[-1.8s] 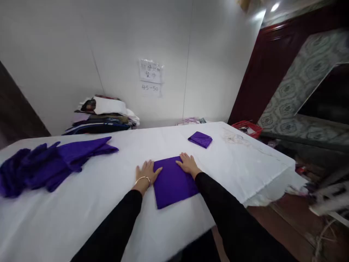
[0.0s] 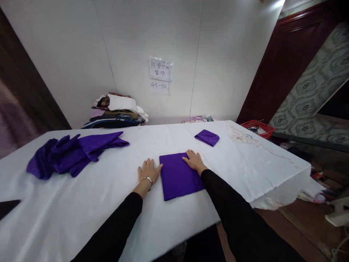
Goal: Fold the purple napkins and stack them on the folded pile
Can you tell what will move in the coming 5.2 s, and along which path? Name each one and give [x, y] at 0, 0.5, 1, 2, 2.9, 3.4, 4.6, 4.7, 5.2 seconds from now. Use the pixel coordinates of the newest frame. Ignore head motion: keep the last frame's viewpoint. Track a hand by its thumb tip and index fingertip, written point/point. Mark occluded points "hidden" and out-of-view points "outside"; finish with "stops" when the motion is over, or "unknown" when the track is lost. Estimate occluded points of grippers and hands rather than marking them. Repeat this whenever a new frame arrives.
purple napkin: [181, 175] [181, 175] [181, 175] [184, 176] [163, 191] [159, 188] [158, 179] stops
left hand: [162, 164]/[154, 159] [170, 174]/[165, 165] [167, 177]/[164, 168] [167, 194]/[176, 188] [147, 201]/[158, 192] [163, 203]/[170, 198] [138, 186]/[137, 180] [138, 186]/[137, 180] [136, 188]/[135, 182]
right hand: [183, 157]/[186, 151] [183, 157]/[187, 151] [190, 161]/[193, 154] [214, 177]/[210, 169] [191, 202]/[179, 195] [183, 206]/[176, 195] [170, 167]/[169, 160] stops

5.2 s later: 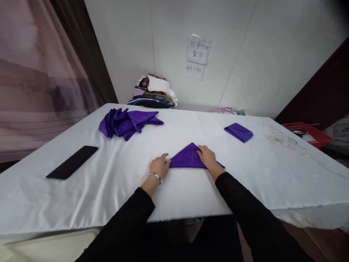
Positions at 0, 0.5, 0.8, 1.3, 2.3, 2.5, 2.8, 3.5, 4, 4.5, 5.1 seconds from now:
left hand: [169, 160]/[168, 155] [184, 155]/[184, 149] [195, 158]/[192, 150] [195, 157]/[191, 150] [198, 159]/[193, 150] [194, 160]/[193, 150] [195, 159]/[193, 150] stops
right hand: [198, 151]/[197, 146] [198, 150]/[197, 146] [199, 151]/[199, 145] [213, 157]/[213, 152] [215, 155]/[215, 151] [187, 176]/[189, 159] [192, 174]/[195, 158] [221, 166]/[220, 164] [220, 164]/[221, 166] [222, 163]/[224, 167] [223, 162]/[226, 167]

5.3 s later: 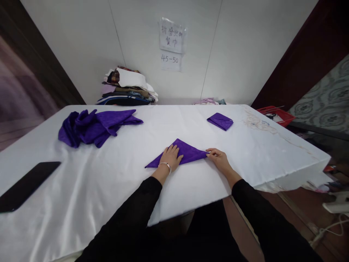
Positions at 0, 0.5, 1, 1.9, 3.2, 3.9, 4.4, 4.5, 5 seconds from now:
right hand: [207, 155]/[211, 158] [207, 154]/[208, 154] [209, 157]/[207, 153] [182, 171]/[184, 155] [190, 167]/[190, 154] [189, 167]/[189, 154] [169, 159]/[170, 147] [165, 156]/[167, 146] [179, 157]/[179, 147]

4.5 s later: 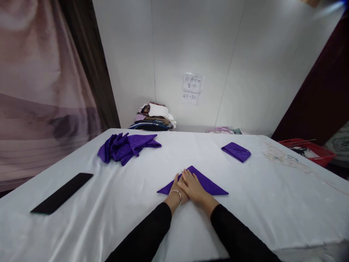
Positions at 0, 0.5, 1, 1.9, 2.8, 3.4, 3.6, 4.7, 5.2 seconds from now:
left hand: [192, 192]/[195, 178] [187, 183]/[184, 173] [171, 181]/[169, 173] [186, 180]/[183, 171] [177, 179]/[174, 170] [198, 181]/[195, 170] [201, 183]/[195, 171] [169, 177]/[167, 170] [192, 177]/[188, 168]
right hand: [179, 182]/[181, 171] [192, 185]/[193, 173] [203, 189]/[205, 176] [196, 184]/[198, 171] [207, 183]/[208, 173] [208, 184]/[209, 174] [208, 184]/[209, 173] stops

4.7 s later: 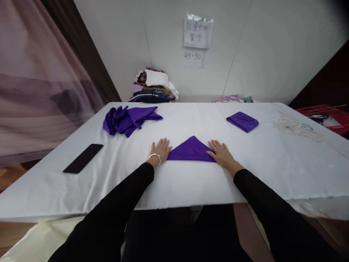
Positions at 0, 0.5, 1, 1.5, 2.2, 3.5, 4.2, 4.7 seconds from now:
purple napkin: [193, 151] [195, 150] [193, 151] [192, 151] [192, 150] [192, 151] [193, 151] [193, 164]
left hand: [170, 147]/[169, 141] [191, 147]/[188, 139] [195, 150]/[194, 141] [192, 150]/[194, 142] [174, 142]/[172, 136] [178, 148]/[178, 142] [177, 150]/[175, 149] [184, 172]/[181, 156]
right hand: [207, 152]/[208, 142] [210, 152]/[210, 143] [197, 148]/[201, 138] [190, 149]/[192, 140] unknown

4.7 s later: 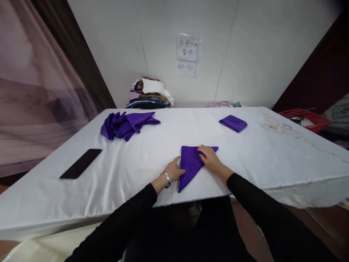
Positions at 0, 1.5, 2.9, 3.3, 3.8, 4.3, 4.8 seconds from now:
purple napkin: [191, 162] [202, 159] [201, 158] stops
left hand: [184, 171]/[180, 157] [189, 156]/[190, 152] [209, 170]/[206, 156] [207, 172]/[206, 157] [205, 170]/[202, 156] [179, 160]/[177, 153] [181, 156]/[185, 153]
right hand: [202, 155]/[197, 150] [211, 152]/[212, 150] [215, 152]/[216, 147] [192, 156]/[192, 147] [202, 153]/[203, 146] stops

